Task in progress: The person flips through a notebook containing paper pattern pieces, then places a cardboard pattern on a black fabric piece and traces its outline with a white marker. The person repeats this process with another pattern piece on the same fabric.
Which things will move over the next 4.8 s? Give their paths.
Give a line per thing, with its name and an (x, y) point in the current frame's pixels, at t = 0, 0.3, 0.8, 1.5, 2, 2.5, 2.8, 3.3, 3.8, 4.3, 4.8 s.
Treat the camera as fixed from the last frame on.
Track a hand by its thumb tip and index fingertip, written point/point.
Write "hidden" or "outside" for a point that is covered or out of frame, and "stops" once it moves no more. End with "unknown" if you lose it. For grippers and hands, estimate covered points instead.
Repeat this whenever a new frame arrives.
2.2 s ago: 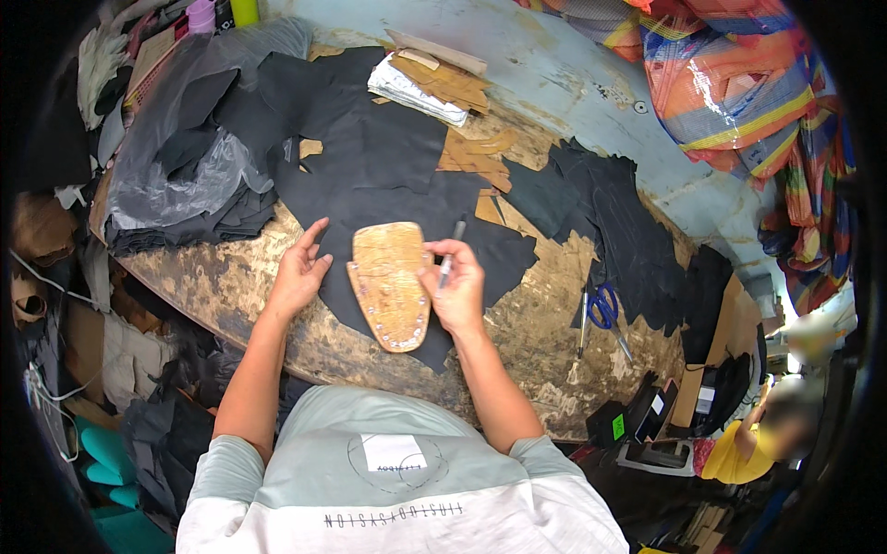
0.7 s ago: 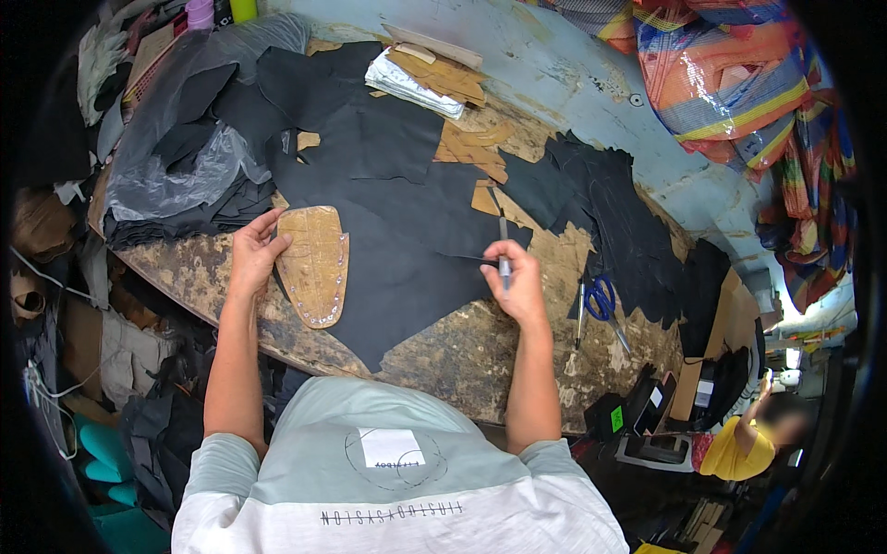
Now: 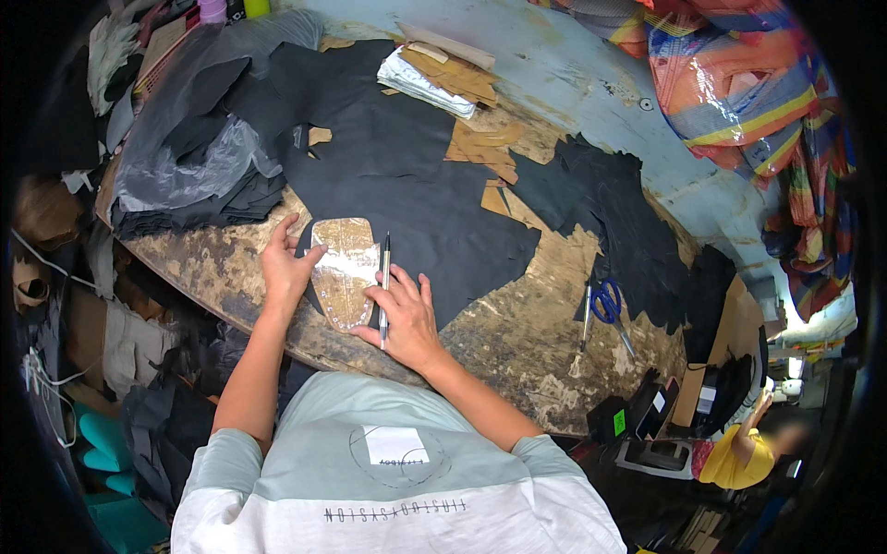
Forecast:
tan cardboard pattern: (345, 271) (346, 272) (350, 270) (351, 269) (350, 266) (417, 295) (416, 295) (421, 295) (423, 295) (429, 293) (463, 230)
silver marking pen: (384, 288) (397, 289) (395, 302) (392, 307) (497, 325) (468, 301) (472, 301) (474, 304) (476, 302) (486, 298) (497, 271)
large black fabric piece: (402, 215) (402, 215) (402, 215) (402, 215) (402, 215) (402, 215) (402, 215) (402, 215) (402, 215) (408, 211) (406, 188)
left hand: (321, 250)/(299, 220) (329, 257)/(306, 218) (339, 245)/(323, 219) (325, 264)/(311, 227) (351, 299)/(337, 259) (400, 328)/(408, 292) (389, 338)/(391, 287) (393, 338)/(396, 290) (393, 338)/(397, 290) (340, 247)/(316, 236) (333, 235)/(327, 232)
right hand: (360, 331)/(374, 292) (385, 323)/(382, 295) (380, 325)/(381, 309) (369, 330)/(378, 314) (487, 300)/(488, 296) (443, 315)/(453, 301) (444, 314)/(459, 298) (444, 323)/(458, 300) (440, 329)/(461, 301) (454, 317)/(476, 306) (483, 257)/(494, 258)

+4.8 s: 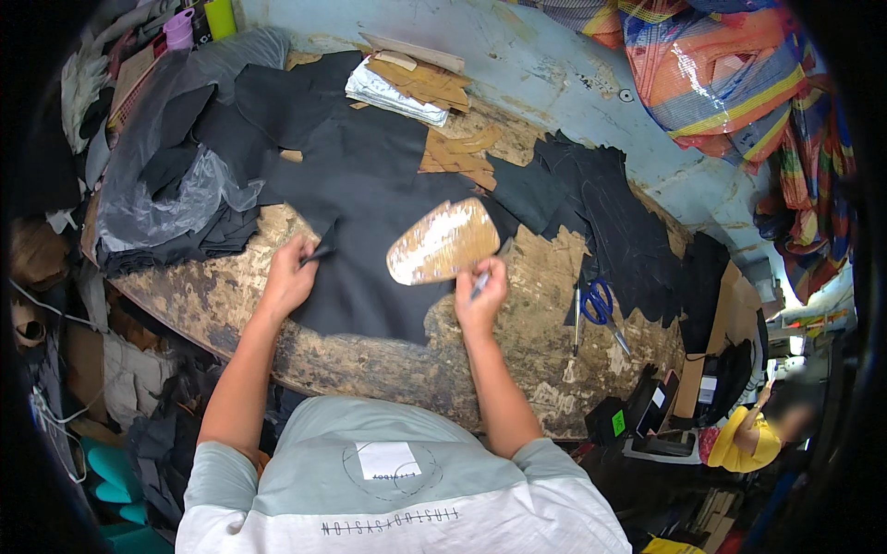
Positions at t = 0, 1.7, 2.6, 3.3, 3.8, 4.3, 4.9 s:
tan cardboard pattern: (443, 242) (383, 310) (388, 306) (392, 296) (395, 291) (378, 312) (370, 296)
silver marking pen: (481, 283) (451, 331) (439, 317) (460, 305) (392, 321) (376, 256) (377, 246)
left hand: (312, 259)/(306, 258) (367, 345)/(364, 309) unknown
right hand: (466, 269)/(478, 269) (432, 319)/(441, 307) (406, 349)/(422, 322) (438, 307)/(434, 293) (374, 347)/(373, 341) (359, 287)/(366, 288) (361, 265)/(365, 263)

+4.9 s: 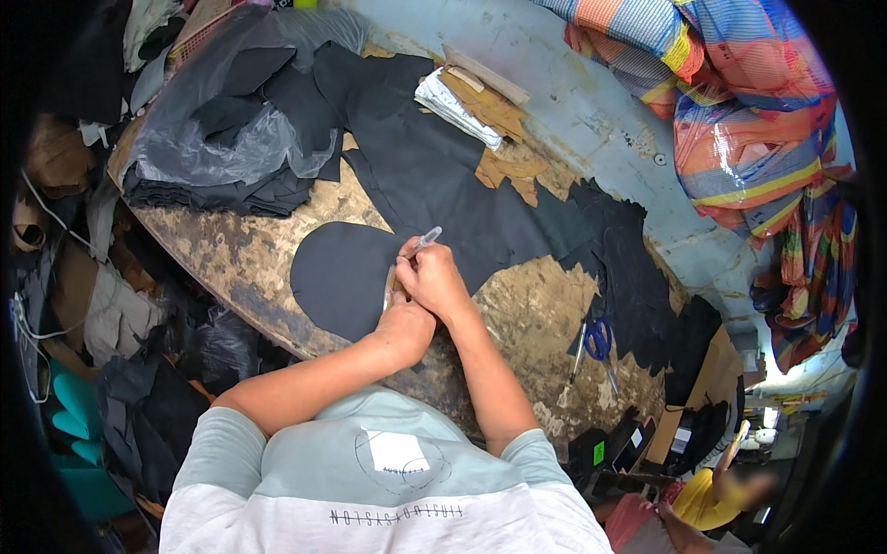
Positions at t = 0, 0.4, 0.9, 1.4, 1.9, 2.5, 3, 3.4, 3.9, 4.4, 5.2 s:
tan cardboard pattern: (399, 289) (414, 291) (420, 297) (419, 300) (419, 296) (332, 277) (314, 243) (312, 247) (301, 251) (291, 251) (313, 262)
silver marking pen: (420, 244) (450, 222) (485, 274) (469, 318) (385, 370) (494, 291) (494, 293) (497, 287) (495, 287) (489, 290) (506, 292)
left hand: (412, 337)/(414, 326) (412, 325)/(421, 282) (409, 322)/(427, 279) (412, 324)/(429, 279) (411, 326)/(428, 280) (323, 301)/(300, 240) (306, 267)/(274, 205) (289, 273)/(297, 229) (273, 257)/(283, 234) (268, 258)/(275, 235) (295, 266)/(296, 244)
right hand: (402, 258)/(404, 257) (422, 238)/(425, 237) (463, 275)/(466, 276) (457, 305)/(460, 305) (383, 360)/(383, 351) (460, 272)/(463, 271) (460, 274)/(461, 273) (462, 272)/(463, 273) (462, 271)/(462, 270) (459, 271)/(459, 270) (504, 278)/(515, 281)

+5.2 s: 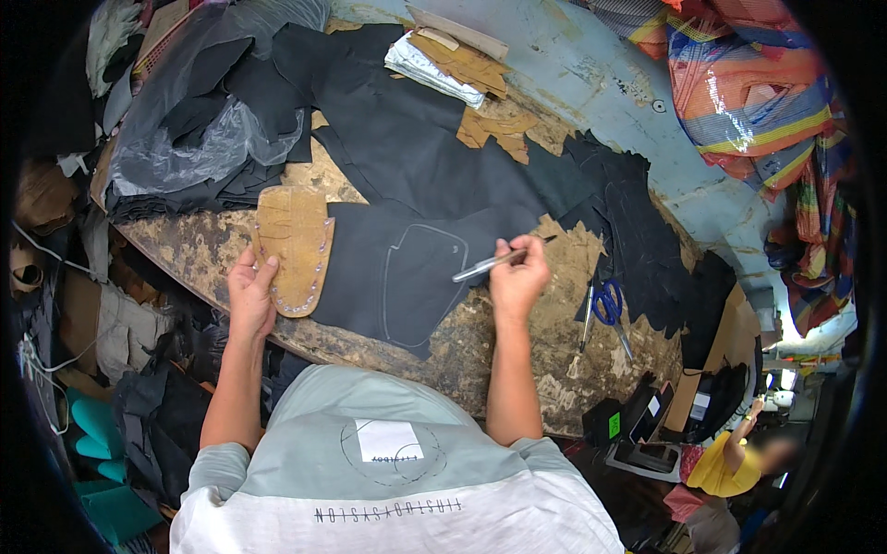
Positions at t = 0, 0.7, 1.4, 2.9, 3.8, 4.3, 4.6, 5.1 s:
tan cardboard pattern: (294, 249) (302, 240) (275, 240) (356, 266) (355, 267) (356, 258) stops
silver marking pen: (502, 259) (513, 280) (515, 287) (410, 321) (409, 319) (446, 303) (382, 263) (329, 233)
left hand: (275, 256)/(275, 233) (283, 249)/(281, 228) (267, 260)/(236, 228) (346, 304)/(318, 257) (345, 303)/(317, 254) (368, 308)/(371, 284) (405, 328)/(407, 301) (401, 330)/(403, 309)
right hand: (499, 243)/(511, 246) (478, 256)/(476, 257) (484, 256)/(480, 253) (387, 314)/(395, 286) (388, 311)/(390, 285) (402, 282)/(397, 266) (351, 295)/(355, 292) (317, 272)/(326, 267)

